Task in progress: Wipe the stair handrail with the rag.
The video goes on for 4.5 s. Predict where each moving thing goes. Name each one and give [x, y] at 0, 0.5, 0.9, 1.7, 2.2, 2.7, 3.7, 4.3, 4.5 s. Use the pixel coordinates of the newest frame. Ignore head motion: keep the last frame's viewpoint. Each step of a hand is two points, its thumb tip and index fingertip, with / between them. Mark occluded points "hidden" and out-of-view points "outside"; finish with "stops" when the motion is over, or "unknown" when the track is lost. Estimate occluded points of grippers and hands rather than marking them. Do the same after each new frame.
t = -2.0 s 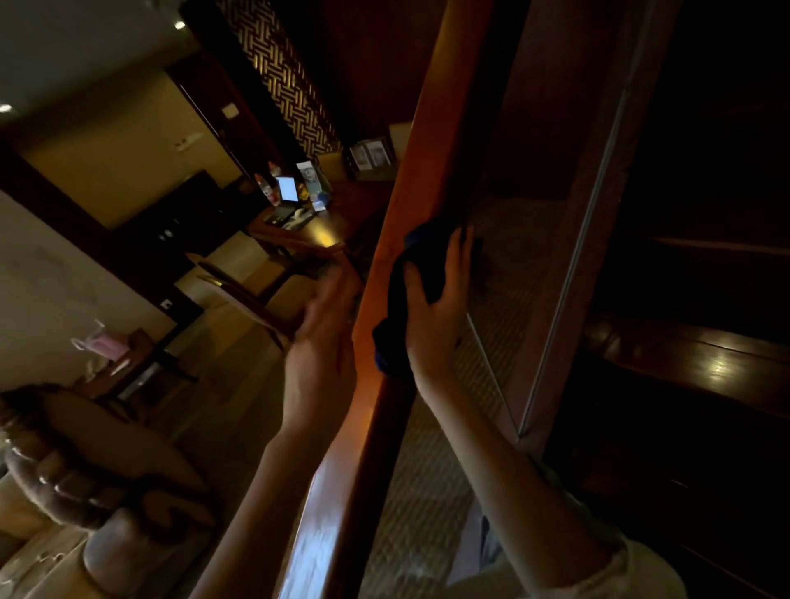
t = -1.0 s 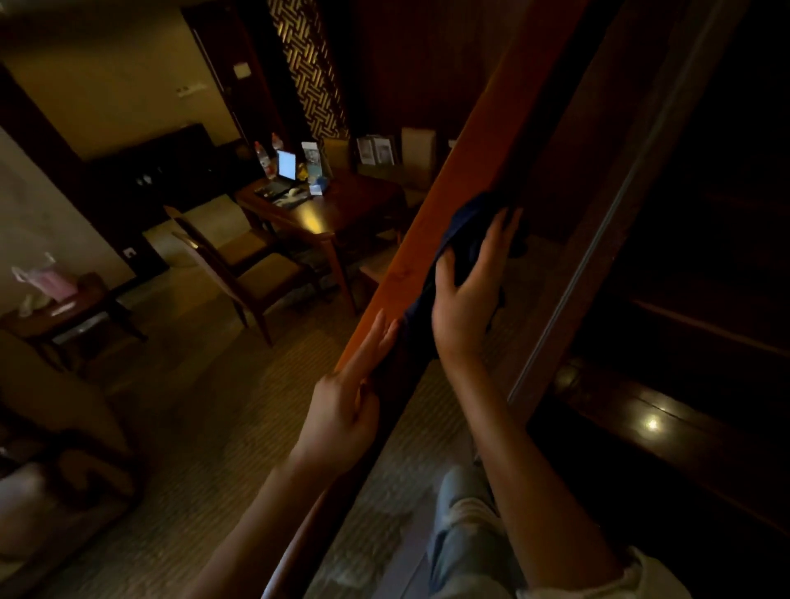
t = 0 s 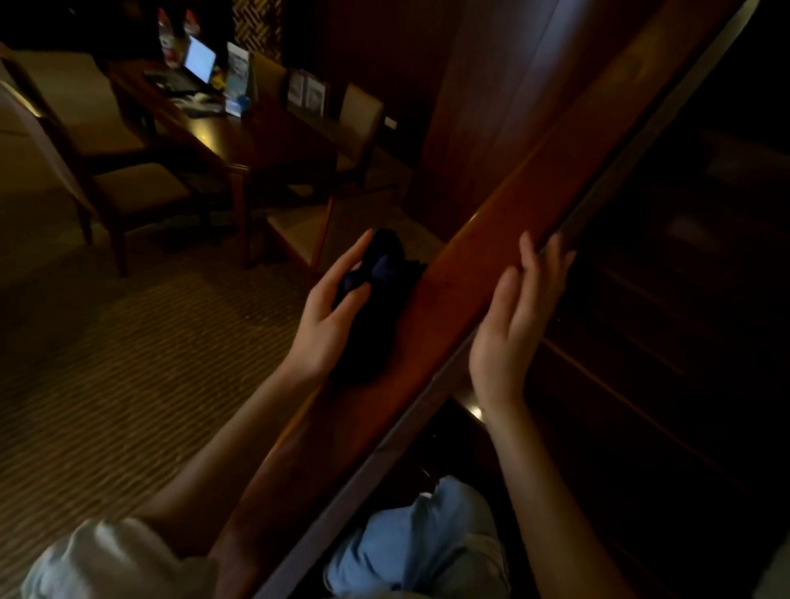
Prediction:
dark blue rag: [374, 303] [377, 321] [387, 305] [428, 268] [394, 319] [315, 471] [282, 494] [318, 442] [315, 440]
left hand: [369, 286]/[371, 236] [394, 324]/[400, 270] [405, 299]/[418, 253] [423, 339]/[450, 275] [425, 361]/[423, 295] [357, 516]/[273, 440] [276, 588]/[209, 514] [273, 581]/[201, 515] [272, 576]/[202, 509]
right hand: [508, 271]/[518, 239] [484, 287]/[533, 263] [484, 283]/[531, 254] [464, 285]/[500, 249] [437, 297]/[431, 262] [324, 423]/[302, 373] [294, 459]/[288, 430] [332, 409]/[319, 377] [317, 408]/[317, 377]

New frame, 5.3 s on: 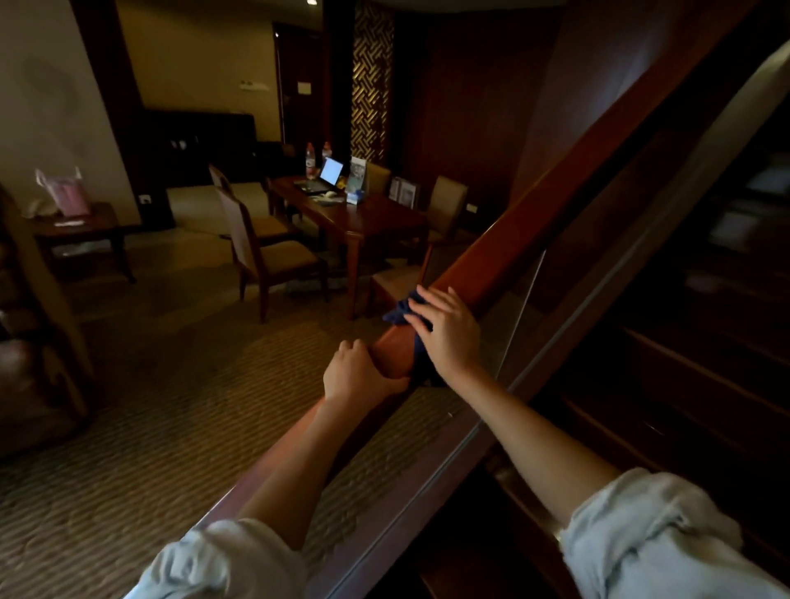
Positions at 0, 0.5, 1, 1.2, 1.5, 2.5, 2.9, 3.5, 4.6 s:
dark blue rag: [415, 327] [426, 314] [391, 342] [422, 322] [455, 325] [465, 331] [458, 315] [444, 285] [355, 323]
left hand: [410, 377]/[365, 349] [410, 375]/[365, 344] [403, 377]/[366, 345] [399, 380]/[365, 346] [401, 373]/[379, 348] [432, 323]/[470, 289] [433, 325]/[461, 304] [344, 338]/[357, 284] [345, 298]/[366, 300]
right hand: [411, 317]/[411, 305] [425, 303]/[431, 290] [390, 343]/[392, 332] [422, 324]/[442, 311] [469, 327]/[470, 330] [466, 325]/[467, 315] [454, 313]/[454, 307] [441, 296]/[447, 300] [358, 294]/[365, 296]

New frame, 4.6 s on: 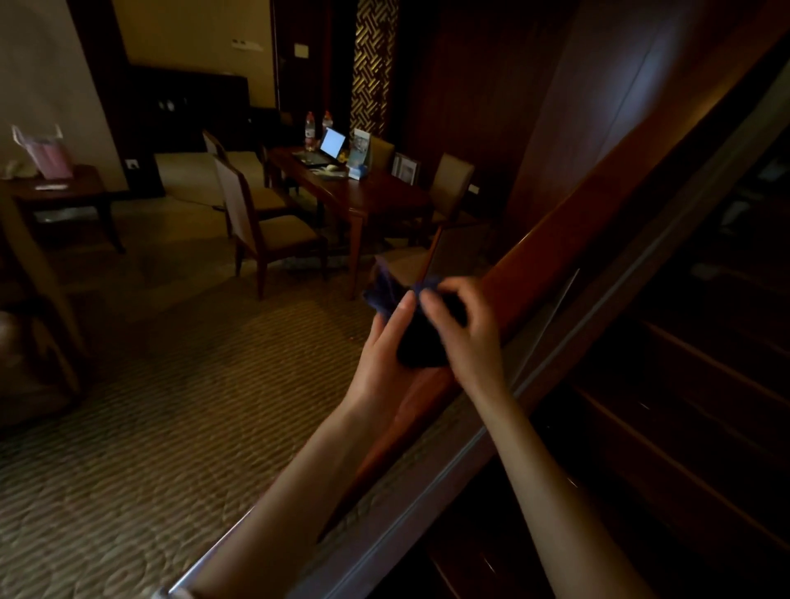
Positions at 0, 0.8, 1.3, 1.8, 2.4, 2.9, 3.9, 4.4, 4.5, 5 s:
dark blue rag: [417, 324] [437, 363] [438, 380] [407, 422] [395, 440] [474, 385] [431, 420] [434, 414] [465, 389] [471, 352]
left hand: [414, 297]/[423, 296] [442, 393]/[453, 355] [444, 400]/[451, 377] [421, 441]/[433, 405] [420, 459]/[430, 439] [483, 398]/[489, 352] [463, 355]/[466, 322] [445, 353]/[459, 324] [439, 349]/[451, 324] [404, 326]/[408, 305]
right hand: [424, 291]/[427, 292] [534, 292]/[563, 284] [538, 298]/[565, 285] [540, 299]/[567, 288] [530, 300]/[556, 288] [515, 392]/[509, 367] [412, 404]/[442, 382] [432, 405]/[448, 382] [473, 371]/[491, 353] [463, 341]/[470, 320]

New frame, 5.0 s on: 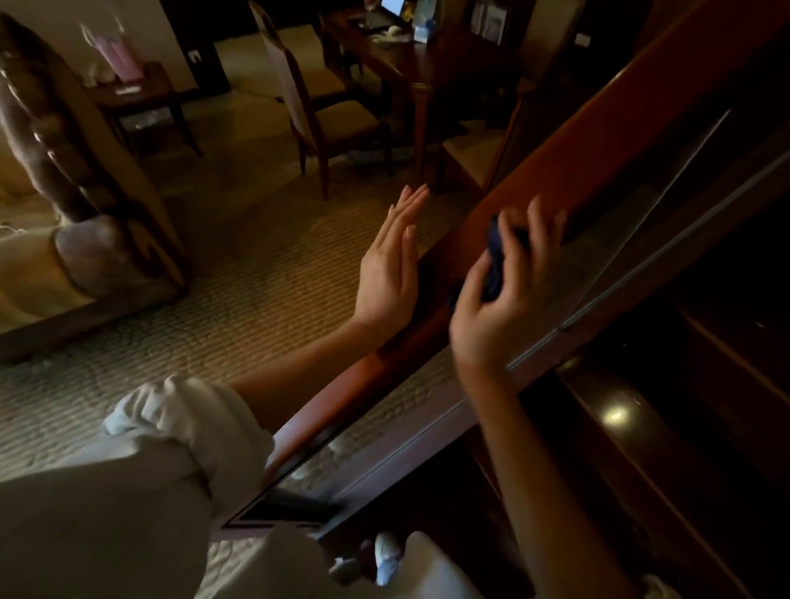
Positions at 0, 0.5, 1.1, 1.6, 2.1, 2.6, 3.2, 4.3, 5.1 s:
dark blue rag: [496, 262] [419, 288] [372, 334] [389, 317] [540, 267] [584, 226] [561, 247] [421, 312] [456, 281]
left hand: [408, 226]/[419, 197] [344, 416]/[300, 360] [352, 420]/[307, 358] [334, 357]/[338, 315] [452, 260]/[484, 222] [449, 259]/[483, 223] [449, 259]/[481, 223] [362, 320]/[407, 293] [362, 318]/[401, 297]
right hand: [486, 247]/[500, 217] [402, 255]/[412, 263] [342, 327]/[349, 331] [381, 275]/[378, 268] [553, 256]/[582, 237] [586, 218]/[610, 211] [568, 236]/[593, 224] [408, 308]/[440, 282] [442, 275]/[488, 248]

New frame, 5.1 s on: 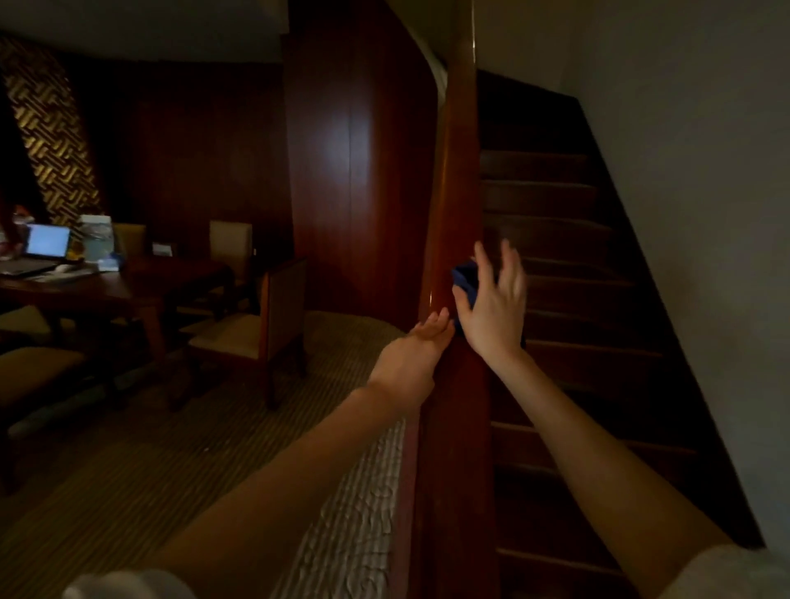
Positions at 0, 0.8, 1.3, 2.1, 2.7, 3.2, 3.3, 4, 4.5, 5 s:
dark blue rag: [469, 284] [484, 331] [456, 311] [461, 354] [451, 443] [445, 399] [448, 378] [441, 272] [410, 220] [448, 257]
left hand: [424, 357]/[456, 306] [413, 366]/[441, 329] [405, 365]/[423, 327] [417, 311]/[433, 276] [427, 407]/[454, 409] [400, 365]/[429, 351] [387, 351]/[412, 329] [366, 293]/[373, 265] [396, 220]/[418, 203] [441, 219]/[446, 202]
right hand: [458, 288]/[479, 251] [472, 333]/[489, 305] [434, 295]/[448, 268] [434, 326]/[452, 298] [418, 421]/[464, 393] [429, 375]/[455, 346] [441, 353]/[462, 333] [438, 292]/[429, 238] [411, 235]/[437, 186] [438, 227]/[455, 211]

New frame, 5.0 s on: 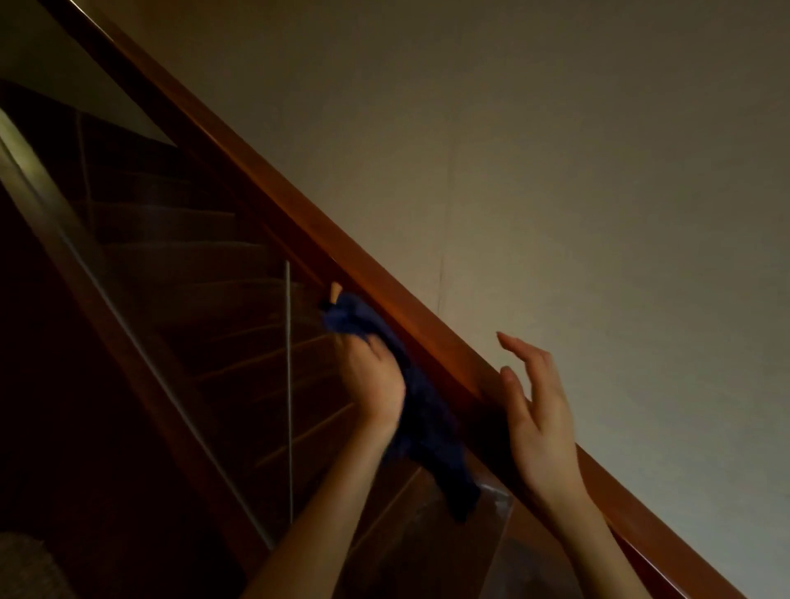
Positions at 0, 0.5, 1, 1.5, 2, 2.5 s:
dark blue rag: [401, 389] [429, 391] [476, 410] [451, 428] [465, 468] [485, 486]
left hand: [354, 338]/[341, 309] [450, 383]/[412, 336] [500, 399]/[496, 358] [444, 397]/[476, 344] [435, 363]/[460, 344] [442, 353]/[458, 345]
right hand: [507, 365]/[498, 334] [529, 353]/[509, 334] [534, 388]/[511, 363] [434, 442]/[455, 399] [452, 440]/[489, 429] [461, 465]/[488, 442]

